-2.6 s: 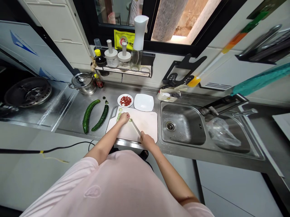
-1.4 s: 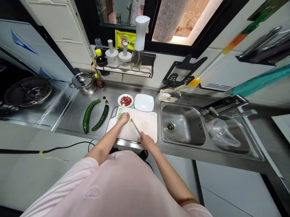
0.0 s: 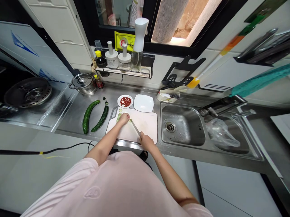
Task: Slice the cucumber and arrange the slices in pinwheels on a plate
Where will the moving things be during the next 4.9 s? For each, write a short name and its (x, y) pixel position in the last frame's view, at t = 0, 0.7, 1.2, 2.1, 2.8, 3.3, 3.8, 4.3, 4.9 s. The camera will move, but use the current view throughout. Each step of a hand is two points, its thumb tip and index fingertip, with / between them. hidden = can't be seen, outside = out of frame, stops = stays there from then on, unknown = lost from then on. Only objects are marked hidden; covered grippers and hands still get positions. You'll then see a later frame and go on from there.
kitchen knife with black handle: (137, 130) (138, 132) (145, 130) (146, 128) stops
thin cucumber slice: (130, 121) (131, 121) (131, 120) (118, 119) (118, 121) hidden hidden hidden hidden
thin cucumber slice: (121, 110) (121, 110) (121, 110) (121, 110) (121, 110) (120, 110) (121, 110) (129, 118) (131, 120)
left hand: (128, 119)/(130, 118) (128, 118)/(130, 118) (131, 121)/(131, 119) (118, 122)/(118, 120) (117, 120)/(116, 118) (120, 111)/(119, 109) (120, 111)/(121, 110) (129, 116)/(130, 116) (129, 118)/(130, 119)
right hand: (141, 138)/(141, 136) (143, 141)/(143, 140) (148, 139)/(148, 138) (148, 135)/(149, 135) stops

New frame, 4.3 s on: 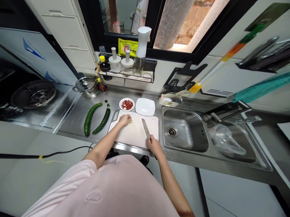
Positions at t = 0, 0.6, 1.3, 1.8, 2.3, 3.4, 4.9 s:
kitchen knife with black handle: (147, 131) (146, 130) (138, 134) stops
right hand: (149, 139)/(149, 139) (149, 139)/(149, 139) (142, 142)/(143, 143) (142, 143)/(142, 142) (142, 142)/(142, 141) (141, 141)/(141, 140) (143, 144)/(143, 143)

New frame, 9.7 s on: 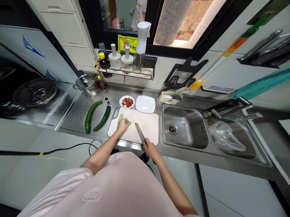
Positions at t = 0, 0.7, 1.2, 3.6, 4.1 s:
kitchen knife with black handle: (141, 134) (140, 134) (146, 129) (155, 125) (155, 125)
white square plate: (145, 104) (145, 104) (145, 104) (146, 105) (140, 121)
thin cucumber slice: (130, 123) (118, 124) stops
left hand: (129, 123)/(128, 123) (118, 125)/(117, 125) (117, 125)/(117, 124) (139, 113)/(138, 111) (130, 130)/(129, 127)
right hand: (144, 143)/(144, 143) (144, 142)/(144, 142) (148, 138)/(148, 137) unknown

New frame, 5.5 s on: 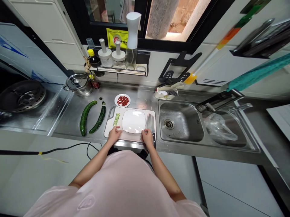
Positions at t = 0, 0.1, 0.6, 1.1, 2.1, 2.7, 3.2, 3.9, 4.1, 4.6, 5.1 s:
thin cucumber slice: (115, 125) (115, 125) (114, 125) (114, 125) (132, 119) (133, 118) (132, 118) (133, 116) (133, 117) (134, 115) (134, 114)
left hand: (122, 131)/(120, 128) (119, 129)/(117, 127) (115, 126)/(113, 125) (115, 126)/(114, 126) (133, 120)/(131, 117) (132, 117)/(133, 115) (133, 118)/(131, 111) (134, 117)/(133, 110) (134, 117)/(133, 113) (134, 116)/(133, 112) (132, 115)/(133, 111)

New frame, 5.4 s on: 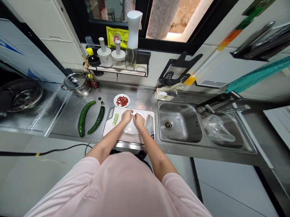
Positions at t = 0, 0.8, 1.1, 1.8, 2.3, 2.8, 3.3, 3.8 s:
left hand: (132, 115)/(133, 112) (132, 114)/(133, 111) (132, 114)/(133, 112) (132, 114)/(133, 111) (132, 114)/(133, 111) (129, 118)/(128, 116) (129, 119)/(133, 115) (129, 118)/(134, 115)

